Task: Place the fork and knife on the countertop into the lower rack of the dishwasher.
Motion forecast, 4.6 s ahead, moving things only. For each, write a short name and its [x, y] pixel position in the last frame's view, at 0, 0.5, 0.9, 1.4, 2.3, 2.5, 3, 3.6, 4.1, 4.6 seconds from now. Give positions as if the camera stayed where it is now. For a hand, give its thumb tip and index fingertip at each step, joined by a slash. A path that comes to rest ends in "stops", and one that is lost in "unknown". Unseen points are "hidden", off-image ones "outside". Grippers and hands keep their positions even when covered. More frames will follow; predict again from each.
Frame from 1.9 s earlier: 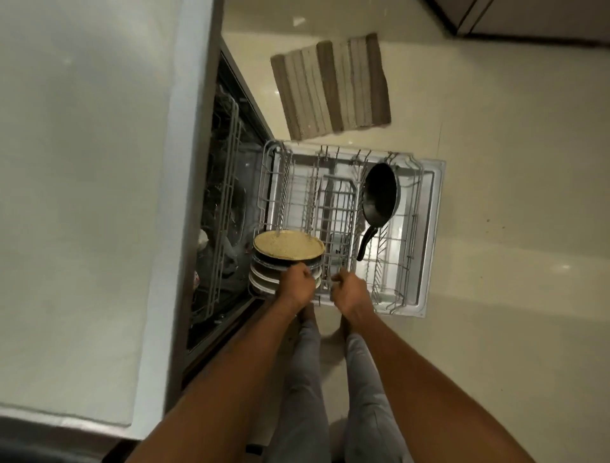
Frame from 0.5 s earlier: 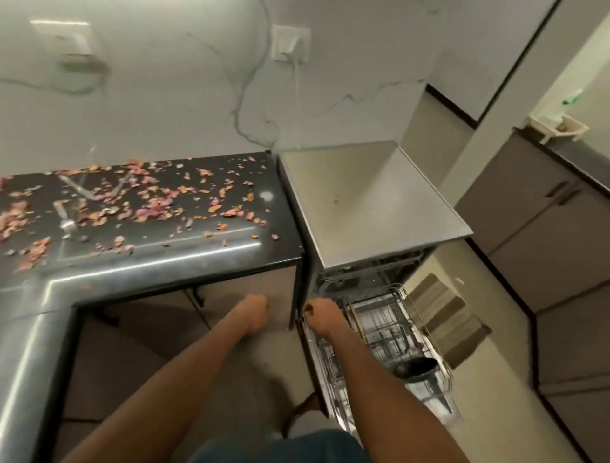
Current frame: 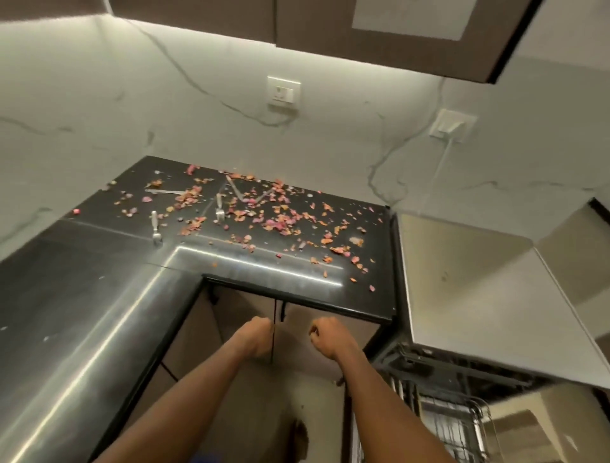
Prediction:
silver fork: [155, 227] [155, 227] [155, 227] [155, 227] [157, 221] [161, 217] [222, 221] [300, 249] [340, 305] [360, 411]
left hand: [269, 335]/[266, 336] [233, 290]/[236, 293] [214, 283]/[217, 286] [174, 252]/[179, 249] [160, 239]/[162, 241] [162, 237]/[163, 237] [204, 242]/[209, 242] [276, 259]/[278, 262] [312, 304]/[314, 309] [326, 396]/[327, 404]
right hand: [315, 334]/[311, 338] [279, 272]/[274, 278] [249, 268]/[244, 274] [214, 240]/[210, 246] [209, 232]/[206, 237] [212, 229]/[209, 233] [227, 211]/[229, 217] [315, 246]/[312, 249] [362, 305]/[360, 309] [388, 422]/[382, 432]

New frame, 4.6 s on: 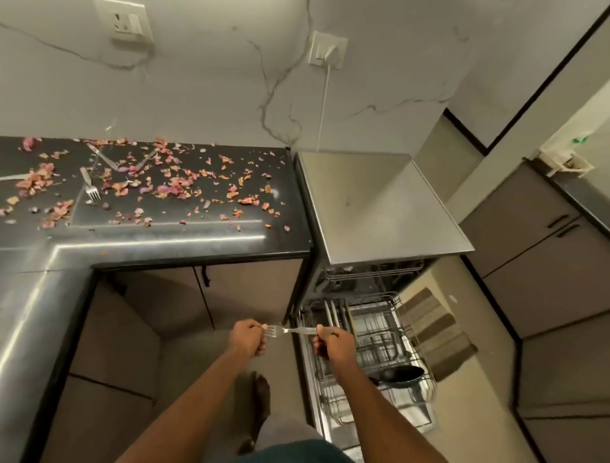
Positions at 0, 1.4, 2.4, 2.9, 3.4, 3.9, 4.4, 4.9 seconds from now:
silver fork: [294, 330] [478, 433] [408, 352] [382, 338] [378, 338] [378, 339] [383, 337] [386, 338]
left hand: [262, 331]/[264, 337] [438, 429]/[436, 423] [389, 357]/[394, 360] [368, 340]/[371, 341] [364, 340]/[367, 341] [364, 340]/[366, 342] [376, 352]/[376, 356] [371, 361]/[372, 353]
right hand: [318, 329]/[316, 339] [501, 443]/[499, 443] [419, 351]/[417, 347] [396, 340]/[392, 338] [394, 343]/[388, 338] [393, 343]/[387, 338] [408, 350]/[400, 342] [403, 344]/[399, 339]

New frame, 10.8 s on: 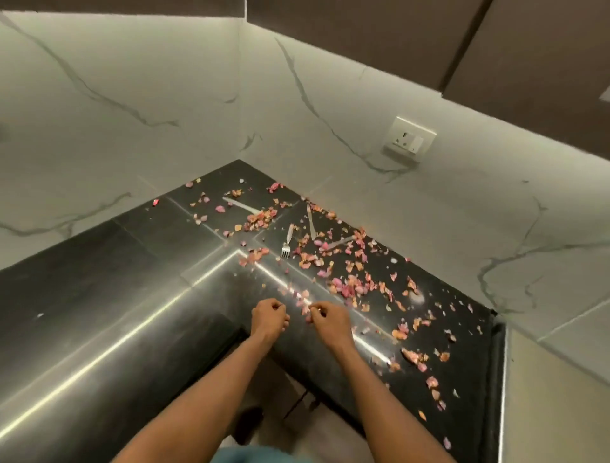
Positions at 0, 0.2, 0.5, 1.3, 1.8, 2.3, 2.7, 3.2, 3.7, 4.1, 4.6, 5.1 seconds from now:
silver fork: [288, 242] [288, 242] [289, 241] [324, 279] [353, 335] outside outside hidden outside outside outside outside
left hand: [281, 310]/[287, 315] [280, 279]/[286, 281] [288, 254]/[283, 253] [311, 276]/[314, 280] [343, 305]/[345, 321] outside outside outside outside outside outside outside
right hand: [314, 313]/[308, 319] [307, 284]/[302, 289] [308, 287]/[304, 290] [329, 279]/[343, 249] [380, 356]/[374, 348] outside outside unknown

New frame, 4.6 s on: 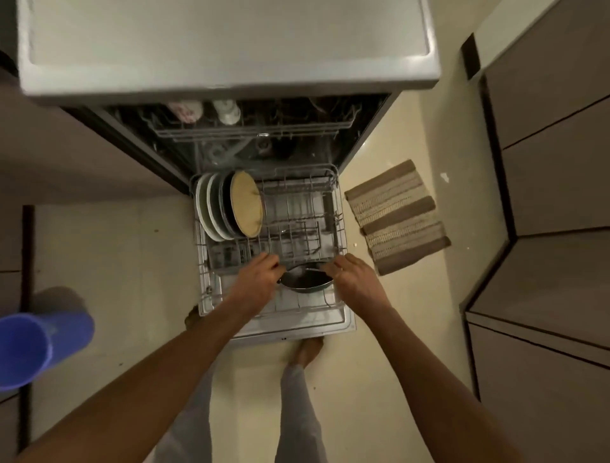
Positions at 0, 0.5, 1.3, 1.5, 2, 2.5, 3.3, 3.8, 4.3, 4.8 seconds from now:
silver fork: [305, 268] [296, 238] [292, 230] [292, 229] [292, 229] [293, 229] [292, 229] [286, 232] [286, 232] hidden
left hand: [269, 285]/[277, 276] [271, 256]/[275, 252] [269, 241]/[272, 237] [269, 241]/[273, 237] [267, 241]/[271, 236] [265, 246]/[272, 238] [267, 242]/[272, 237] [268, 268]/[274, 261] [246, 277]/[253, 266] [95, 330]/[111, 305]
right hand: [339, 280]/[326, 267] [322, 248]/[315, 243] [309, 232]/[308, 229] [310, 231]/[310, 229] [311, 233]/[309, 229] [313, 238]/[309, 229] [313, 240]/[310, 229] [316, 264]/[314, 244] [310, 259]/[305, 247] [249, 305]/[245, 312]

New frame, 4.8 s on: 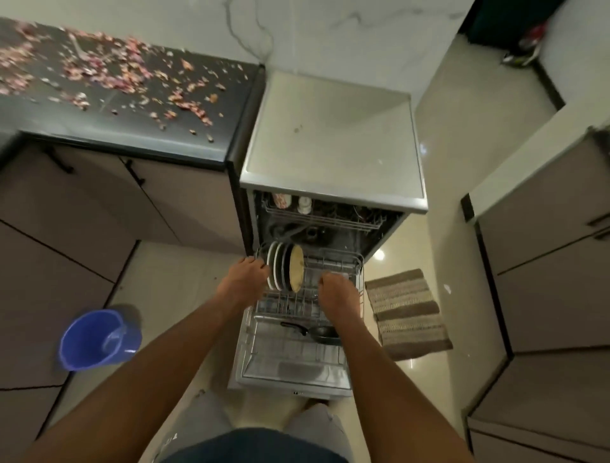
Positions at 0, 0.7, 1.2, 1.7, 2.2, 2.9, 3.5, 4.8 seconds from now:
silver table knife: hidden [78, 46] [78, 46] [78, 46] [78, 46] [78, 46] [73, 43] [88, 72]
left hand: [260, 278]/[264, 272] [96, 268]/[104, 269] [71, 209]/[77, 212] [47, 111]/[50, 115] [55, 82]/[60, 85] [29, 56]/[37, 57] [55, 78]/[59, 75] [55, 76]/[44, 53]
right hand: [326, 286]/[321, 291] [153, 271]/[153, 270] [106, 209]/[110, 210] [91, 107]/[96, 112] [95, 86]/[96, 90] [65, 55]/[63, 57] [75, 53]/[80, 52] [99, 70]/[98, 70]

